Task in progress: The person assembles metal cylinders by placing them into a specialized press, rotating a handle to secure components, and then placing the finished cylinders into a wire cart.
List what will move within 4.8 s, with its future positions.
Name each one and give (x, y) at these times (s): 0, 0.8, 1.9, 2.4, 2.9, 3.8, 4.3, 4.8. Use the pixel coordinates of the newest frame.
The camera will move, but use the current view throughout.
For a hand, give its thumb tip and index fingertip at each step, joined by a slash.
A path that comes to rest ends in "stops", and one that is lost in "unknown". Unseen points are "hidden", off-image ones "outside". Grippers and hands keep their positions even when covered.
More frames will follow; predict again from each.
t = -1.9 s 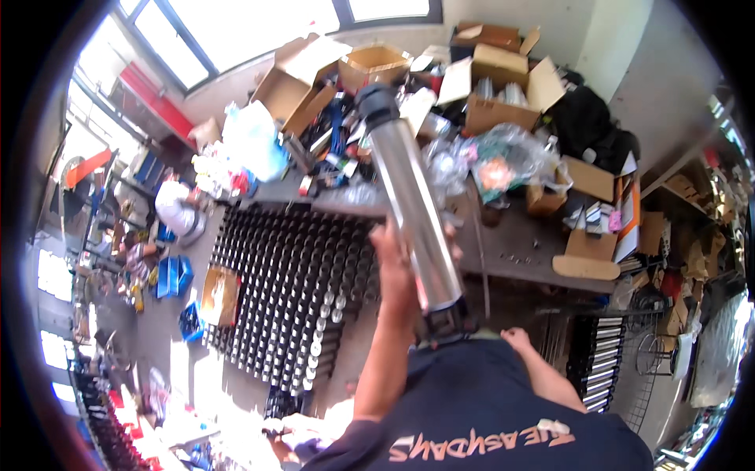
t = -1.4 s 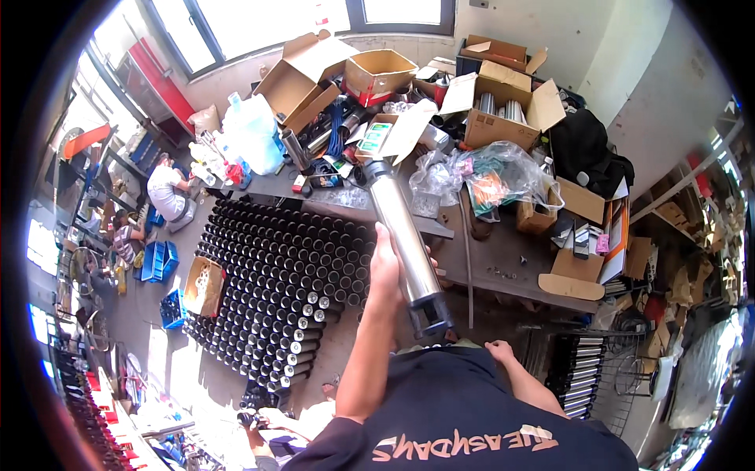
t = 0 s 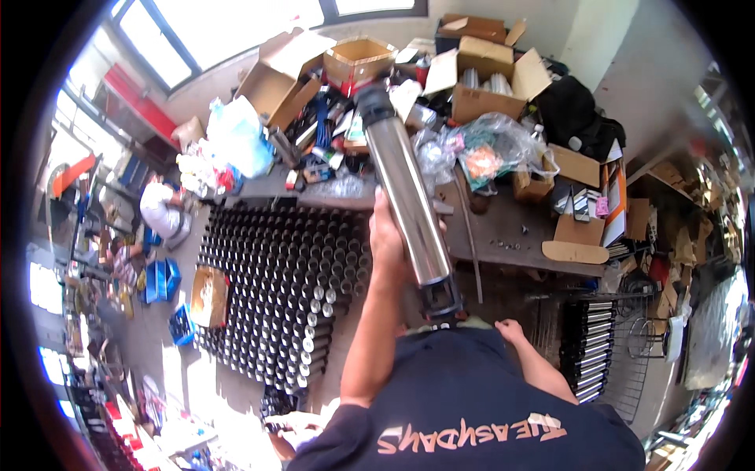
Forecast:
steel cylinder with black end caps: (407, 200) (545, 358) (585, 406) stops
hinged wire cart gate: (543, 330) (543, 330) (543, 330) (534, 358) (524, 361) (560, 356) stops
left hand: (374, 194)/(418, 197) (567, 351)/(566, 345) (502, 373)/(496, 374) (480, 350)/(475, 352) (513, 318)/(496, 313) (569, 298)/(564, 307) (573, 302)/(570, 310) (538, 288)/(536, 285)
right hand: (494, 323)/(499, 326) (555, 380)/(547, 383) (517, 422)/(519, 414) (507, 398)/(509, 389) (504, 416)/(502, 412) (556, 418)/(552, 415) (558, 416)/(554, 412) (559, 411)/(552, 407)

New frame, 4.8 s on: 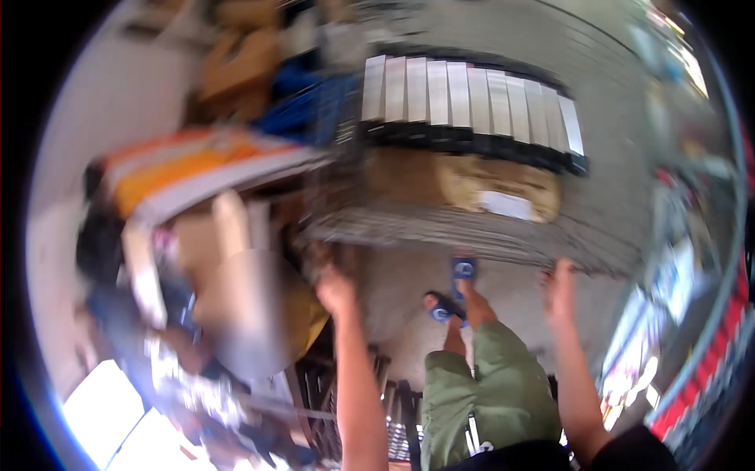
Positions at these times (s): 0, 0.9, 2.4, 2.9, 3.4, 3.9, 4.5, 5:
steel cylinder with black end caps: hidden hidden (382, 371) outside outside outside outside outside
long dark metal rod: hidden hidden hidden (279, 368) (286, 451) outside outside outside
hinged wire cart gate: (460, 235) (560, 252) hidden hidden (377, 400) stops
left hand: (328, 281)/(324, 280) (510, 255)/(511, 239) (363, 373)/(361, 379) outside outside outside outside outside
right hand: (561, 259)/(547, 259) (580, 278)/(557, 287) (315, 379)/(320, 373) (342, 356)/(360, 348) (350, 408)/(369, 394) (351, 462)/(367, 457) outside outside

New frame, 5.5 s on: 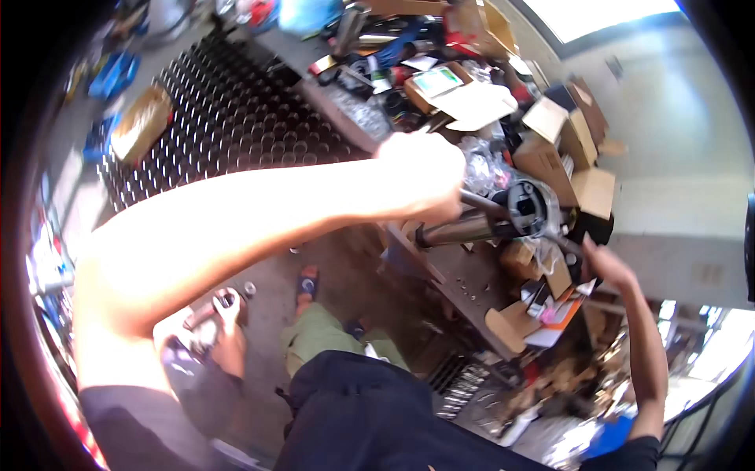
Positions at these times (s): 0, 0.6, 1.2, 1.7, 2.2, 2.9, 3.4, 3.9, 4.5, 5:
steel cylinder with black end caps: (470, 226) (470, 226) (470, 226) (470, 226) (470, 226) (472, 279) (559, 346) (536, 356) (478, 299) (483, 308)
long dark metal rod: (490, 206) (522, 218) (504, 170) (543, 241) (533, 251) (525, 349) (480, 312) (479, 299) stops
left hand: (441, 197)/(431, 190) (541, 124)/(549, 97) (449, 183)/(436, 169) (478, 129)/(473, 118) (489, 127)/(477, 119) (485, 243)/(497, 260) (563, 379)/(563, 353) (526, 378)/(555, 367) (482, 296)/(499, 301) (500, 299)/(499, 320)
right hand: (583, 231)/(588, 267) (305, 217)/(298, 230) (562, 162)/(566, 160) (566, 296)/(568, 302) (552, 322)/(551, 329) (510, 361)/(507, 365) (424, 301)/(418, 304) (416, 301)/(413, 301) (413, 353)/(408, 358) (400, 352)/(397, 356)

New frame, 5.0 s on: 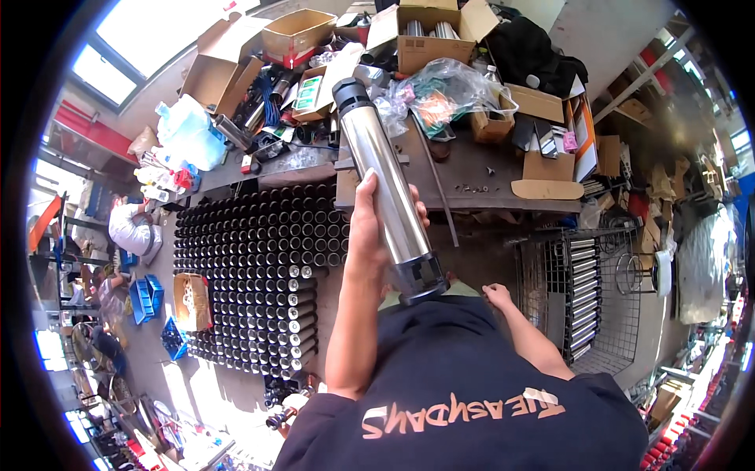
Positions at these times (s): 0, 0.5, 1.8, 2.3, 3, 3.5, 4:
steel cylinder with black end caps: (385, 188) (406, 176) (577, 261) hidden hidden hidden hidden
steel cylinder with black end caps: (357, 286) (357, 286) (357, 286) (357, 286) (355, 325) (335, 153) (357, 149)
long dark metal rod: (438, 183) (438, 183) hidden hidden (468, 195) (476, 219) (466, 202)
left hand: (366, 172)/(406, 183) (391, 188)/(431, 165) (423, 305)/(416, 306) (369, 300)/(353, 307) (369, 335)/(342, 319) (328, 126)/(318, 125) (378, 139)/(359, 123)
right hand: (484, 286)/(486, 291) (481, 276)/(481, 277) (577, 253)/(578, 262) (517, 248)/(520, 246) (501, 249)/(502, 257) (509, 276)/(516, 290) (514, 275)/(517, 286)

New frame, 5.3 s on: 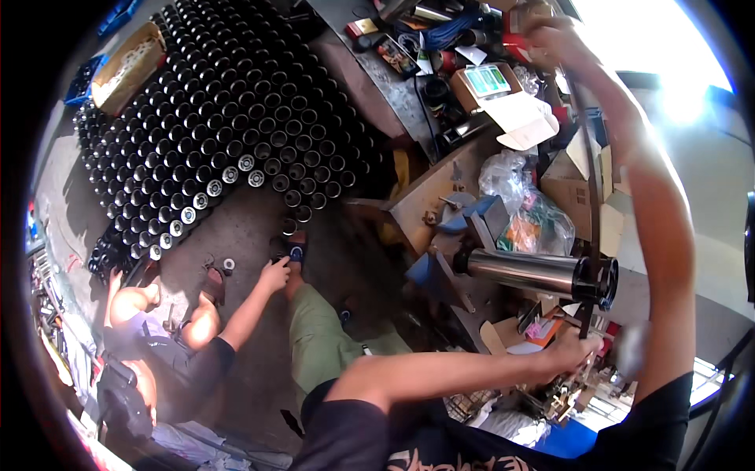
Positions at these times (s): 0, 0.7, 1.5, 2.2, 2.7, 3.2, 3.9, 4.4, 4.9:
steel cylinder with black end caps: (531, 273) (531, 273) (531, 273) (531, 286) (594, 411) (560, 371) (549, 351) (541, 345) (540, 348)
long dark metal rod: (593, 194) (583, 214) (599, 346) (552, 328) (532, 342) (479, 311) (488, 307) stops
left hand: (602, 338)/(590, 353) (557, 275)/(550, 256) (561, 201)/(554, 190) (545, 247)/(549, 259) (579, 402)/(586, 390) (568, 354)/(547, 352) (539, 319)/(552, 336) (532, 307)/(544, 333) (529, 314)/(548, 327)
right hand: (527, 38)/(518, 34) (620, 158)/(620, 165) (588, 368)/(577, 375) (552, 382)/(546, 385) (519, 379)/(514, 376) (426, 322)/(422, 326) (427, 328)/(417, 325) (418, 341)/(412, 342) (409, 338)/(404, 340)

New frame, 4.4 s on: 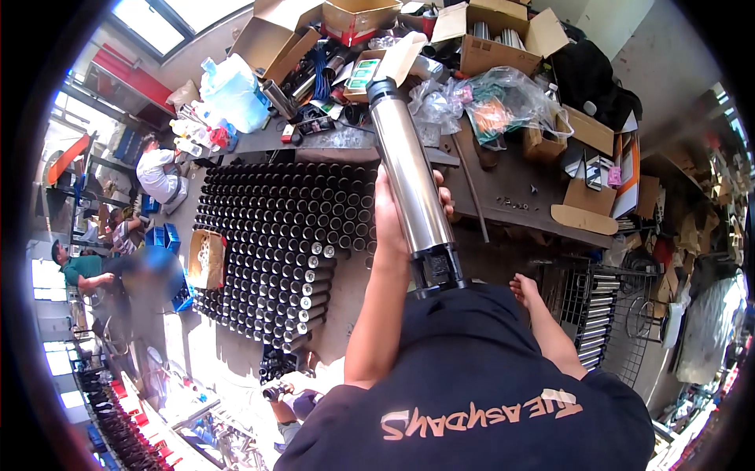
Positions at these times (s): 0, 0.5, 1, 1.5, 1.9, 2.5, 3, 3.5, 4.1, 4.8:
steel cylinder with black end caps: (412, 179) (402, 182) (397, 187) (443, 184) (547, 205) (607, 310) (595, 306) hidden hidden hidden
steel cylinder with black end caps: hidden hidden hidden hidden hidden hidden hidden (383, 289) (375, 300) (406, 148)
long dark metal rod: (473, 188) (473, 188) (473, 188) (473, 188) (473, 188) (473, 188) (473, 188) (473, 188) (473, 188) (535, 223)
left hand: (379, 167)/(429, 167) (380, 173)/(419, 162) (369, 182)/(414, 179) (426, 166)/(465, 180) (509, 185)/(530, 213) (511, 301)/(506, 300) (405, 315)/(394, 318) (389, 292)/(375, 295) (378, 343)/(387, 341) (396, 117)/(385, 118)
right hand: (517, 274)/(514, 279) (506, 276)/(505, 281) (501, 296)/(498, 301) (502, 334)/(498, 338) (531, 306)/(525, 304) (594, 307)/(585, 318) (597, 298)/(596, 306) (545, 271)/(549, 268) (522, 255)/(526, 264) (543, 280)/(550, 290)

